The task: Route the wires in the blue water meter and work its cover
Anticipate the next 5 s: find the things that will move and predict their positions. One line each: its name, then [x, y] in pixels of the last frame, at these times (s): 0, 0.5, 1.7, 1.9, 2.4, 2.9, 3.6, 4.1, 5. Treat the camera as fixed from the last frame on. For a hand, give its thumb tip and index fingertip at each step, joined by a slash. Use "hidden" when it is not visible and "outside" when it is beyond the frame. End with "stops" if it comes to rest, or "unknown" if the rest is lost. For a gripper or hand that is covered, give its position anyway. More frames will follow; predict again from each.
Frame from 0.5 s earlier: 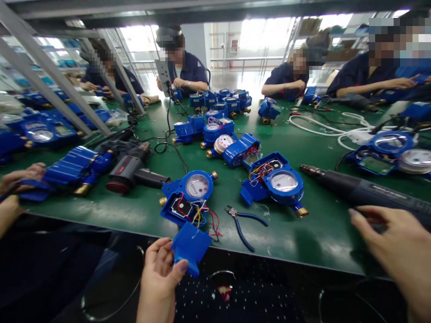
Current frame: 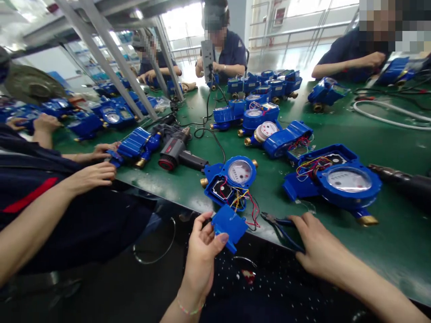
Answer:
blue-handled cutting pliers: [281, 227] [255, 223] [250, 231] [248, 235] [244, 237] [253, 235] [258, 233] [260, 231] [258, 225]
left hand: [226, 230]/[211, 213] [227, 230]/[207, 208] [228, 233]/[207, 217] [235, 238]/[210, 222] [235, 238]/[215, 227] [235, 238]/[213, 223] [233, 241]/[219, 217] [236, 238]/[219, 215] [229, 228]/[210, 201]
right hand: [307, 246]/[291, 219] [278, 231]/[261, 204] [256, 242]/[259, 222] [250, 246]/[260, 230] [242, 248]/[251, 234] [253, 249]/[260, 235] [261, 247]/[266, 234] [264, 242]/[267, 235] [267, 237]/[271, 220]

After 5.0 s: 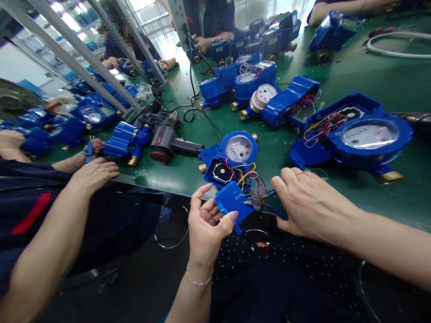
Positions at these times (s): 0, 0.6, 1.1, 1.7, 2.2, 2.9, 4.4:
blue-handled cutting pliers: [267, 203] [266, 197] [266, 198] [269, 211] [295, 226] [266, 225] [272, 228]
left hand: [235, 212]/[210, 186] [238, 207]/[217, 185] [240, 208]/[224, 185] [242, 206]/[222, 186] [229, 215]/[217, 186] [232, 215]/[219, 197] [237, 211]/[225, 199]
right hand: [277, 212]/[280, 194] [278, 204]/[279, 189] [281, 204]/[279, 192] [275, 215]/[276, 203] [308, 235]/[304, 218] [273, 248]/[266, 233] [282, 256]/[278, 247]

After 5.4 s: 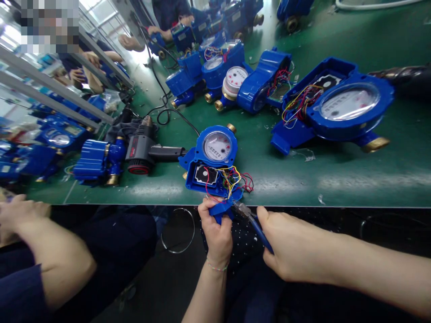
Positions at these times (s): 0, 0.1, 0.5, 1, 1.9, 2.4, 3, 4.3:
blue-handled cutting pliers: [255, 223] [255, 224] [260, 217] [254, 226] [258, 226] [252, 226] [254, 221] [298, 216]
blue plastic meter cover: [224, 206] [224, 206] [222, 205] [223, 206] [223, 205] [224, 207] [223, 206] [240, 216]
left hand: [227, 213]/[215, 206] [227, 213]/[215, 206] [225, 212]/[211, 203] [226, 213]/[214, 205] [225, 213]/[211, 203] [226, 213]/[214, 205] [226, 213]/[213, 205] [233, 211]/[230, 197]
right hand: [268, 247]/[259, 226] [267, 245]/[258, 224] [266, 239]/[261, 229] [262, 249]/[257, 228] [266, 249]/[260, 240] [257, 250]/[255, 227] [260, 241]/[253, 222] [305, 229]/[291, 203]

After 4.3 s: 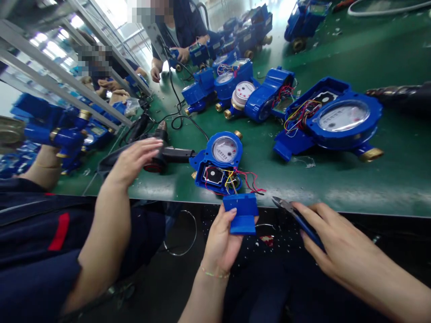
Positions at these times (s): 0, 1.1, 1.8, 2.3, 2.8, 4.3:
blue-handled cutting pliers: [296, 216] [288, 225] [273, 215] [273, 205] [270, 212] [294, 185]
left hand: [236, 207]/[234, 196] [224, 195]/[234, 194] [244, 203]/[239, 190] [238, 202]/[238, 192] [240, 203]/[238, 190] [236, 199]/[239, 197]
right hand: [302, 228]/[290, 204] [294, 236]/[284, 214] [277, 226]/[272, 196] [273, 217]/[267, 193] [271, 223]/[274, 193] [294, 197]/[292, 176]

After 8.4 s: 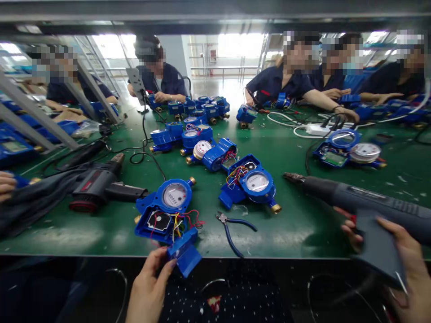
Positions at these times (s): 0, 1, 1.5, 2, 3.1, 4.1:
dark grey heat gun: [374, 211] [284, 175] stops
blue-handled cutting pliers: [232, 227] [228, 243] [209, 257] [208, 253] [215, 256] [213, 263]
blue plastic meter cover: [185, 251] [183, 256] [181, 258] [184, 256] [188, 256] [183, 261]
left hand: [176, 258]/[170, 251] [172, 251]/[168, 241] [172, 251]/[169, 240] [170, 255]/[168, 243] [178, 253]/[176, 243] [175, 253]/[172, 243]
right hand: [371, 209]/[339, 218] [243, 258]/[233, 237] [219, 274]/[216, 238] [216, 267]/[216, 237] [220, 271]/[220, 242] [222, 287]/[214, 244]

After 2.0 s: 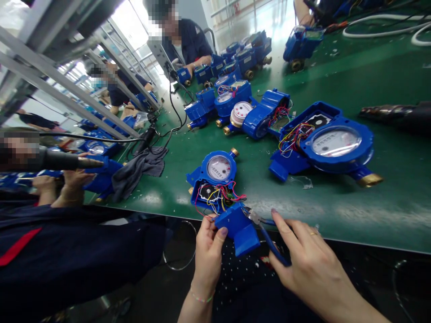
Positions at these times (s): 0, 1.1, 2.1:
blue-handled cutting pliers: [265, 230] [273, 231] [272, 240]
right hand: [277, 244]/[274, 213] [280, 246]/[277, 217] [285, 264]/[271, 219]

